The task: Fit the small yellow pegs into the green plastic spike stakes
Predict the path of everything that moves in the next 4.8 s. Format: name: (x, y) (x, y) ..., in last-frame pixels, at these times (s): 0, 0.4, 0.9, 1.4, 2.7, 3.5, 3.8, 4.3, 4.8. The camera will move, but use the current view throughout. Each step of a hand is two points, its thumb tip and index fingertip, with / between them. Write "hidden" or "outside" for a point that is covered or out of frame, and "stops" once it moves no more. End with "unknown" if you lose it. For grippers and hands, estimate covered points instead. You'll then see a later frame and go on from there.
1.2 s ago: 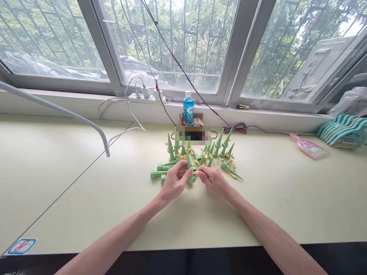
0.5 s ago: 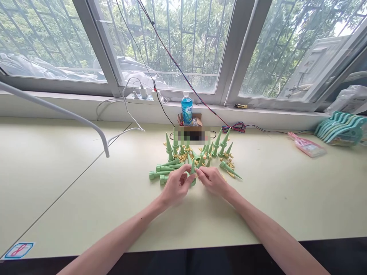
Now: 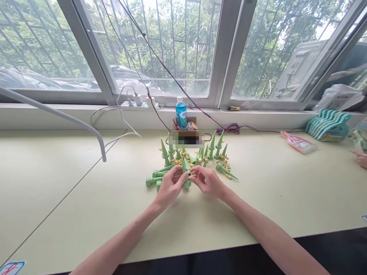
right hand: (192, 179)/(190, 174) (191, 179)/(190, 176) (191, 179)/(191, 181) (192, 177)/(197, 185) (191, 178)/(187, 175) (192, 177)/(195, 183) (193, 176)/(199, 184) stops

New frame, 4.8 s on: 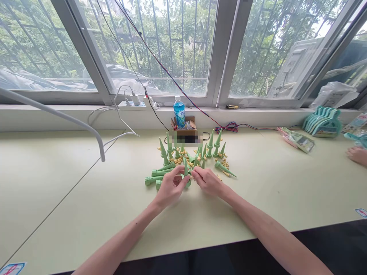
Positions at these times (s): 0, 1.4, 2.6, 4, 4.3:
left hand: (191, 176)/(190, 173) (191, 174)/(188, 171) (192, 180)/(191, 177) (192, 176)/(190, 189) (195, 183)/(189, 187)

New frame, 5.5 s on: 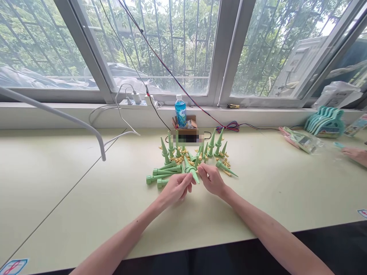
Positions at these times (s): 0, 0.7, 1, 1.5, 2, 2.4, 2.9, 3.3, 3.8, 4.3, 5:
green plastic spike stake: (194, 174) (192, 178) (191, 176) (194, 170) (193, 177) (192, 176) (192, 175) (193, 173) (192, 179) (192, 183) (191, 177)
left hand: (192, 173)/(195, 187) (197, 182)/(188, 185) (195, 181)/(192, 181) (187, 169)/(188, 180) (190, 170)/(191, 195) (194, 176)/(191, 190) (196, 184)/(192, 185) (194, 177)/(192, 170) (191, 172)/(190, 190) (195, 180)/(189, 177) (197, 187)/(192, 171)

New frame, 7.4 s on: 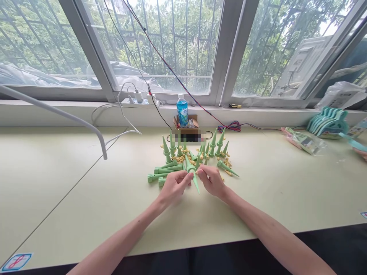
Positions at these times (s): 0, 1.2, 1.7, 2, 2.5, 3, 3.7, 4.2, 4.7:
green plastic spike stake: (194, 177) (194, 174) (193, 173) (194, 174) (196, 170) (194, 177) (193, 175) (193, 173) (192, 171)
left hand: (194, 174)/(190, 187) (189, 166)/(195, 189) (196, 176)/(191, 185) (197, 183)/(195, 184) (195, 173)/(191, 172) (196, 176)/(190, 182) (199, 182)/(196, 178) (189, 166)/(193, 187) (196, 175)/(192, 185)

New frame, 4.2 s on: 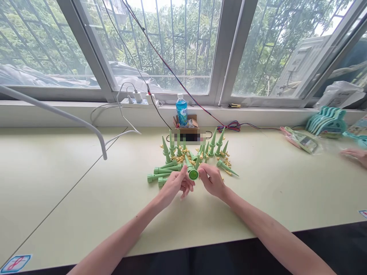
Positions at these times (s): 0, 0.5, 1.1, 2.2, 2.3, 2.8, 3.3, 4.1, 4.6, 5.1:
left hand: (189, 166)/(193, 187) (195, 175)/(192, 185) (193, 174)/(191, 168) (198, 181)/(194, 175) (197, 179)/(194, 172) (189, 166)/(190, 186) (192, 174)/(190, 178) (188, 168)/(187, 176) (194, 175)/(188, 183) (198, 181)/(194, 177)

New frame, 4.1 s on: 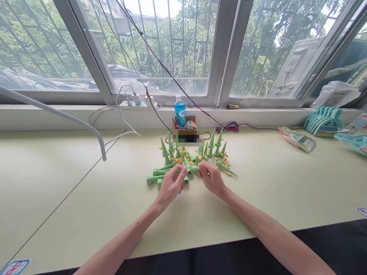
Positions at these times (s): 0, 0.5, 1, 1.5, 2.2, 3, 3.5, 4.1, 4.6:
green plastic spike stake: (194, 168) (192, 177) (192, 177) (193, 173) (192, 175) (189, 170) stops
left hand: (187, 169)/(187, 177) (193, 176)/(187, 184) (198, 182)/(193, 178) (187, 168)/(189, 185) (197, 186)/(194, 181) (191, 173)/(192, 175) (191, 173)/(189, 181) (193, 177)/(190, 180) (191, 174)/(188, 182)
right hand: (201, 164)/(204, 176) (196, 171)/(200, 181) (197, 169)/(203, 182) (200, 169)/(202, 180) (195, 170)/(202, 182) (194, 170)/(200, 181) (194, 175)/(202, 182) stops

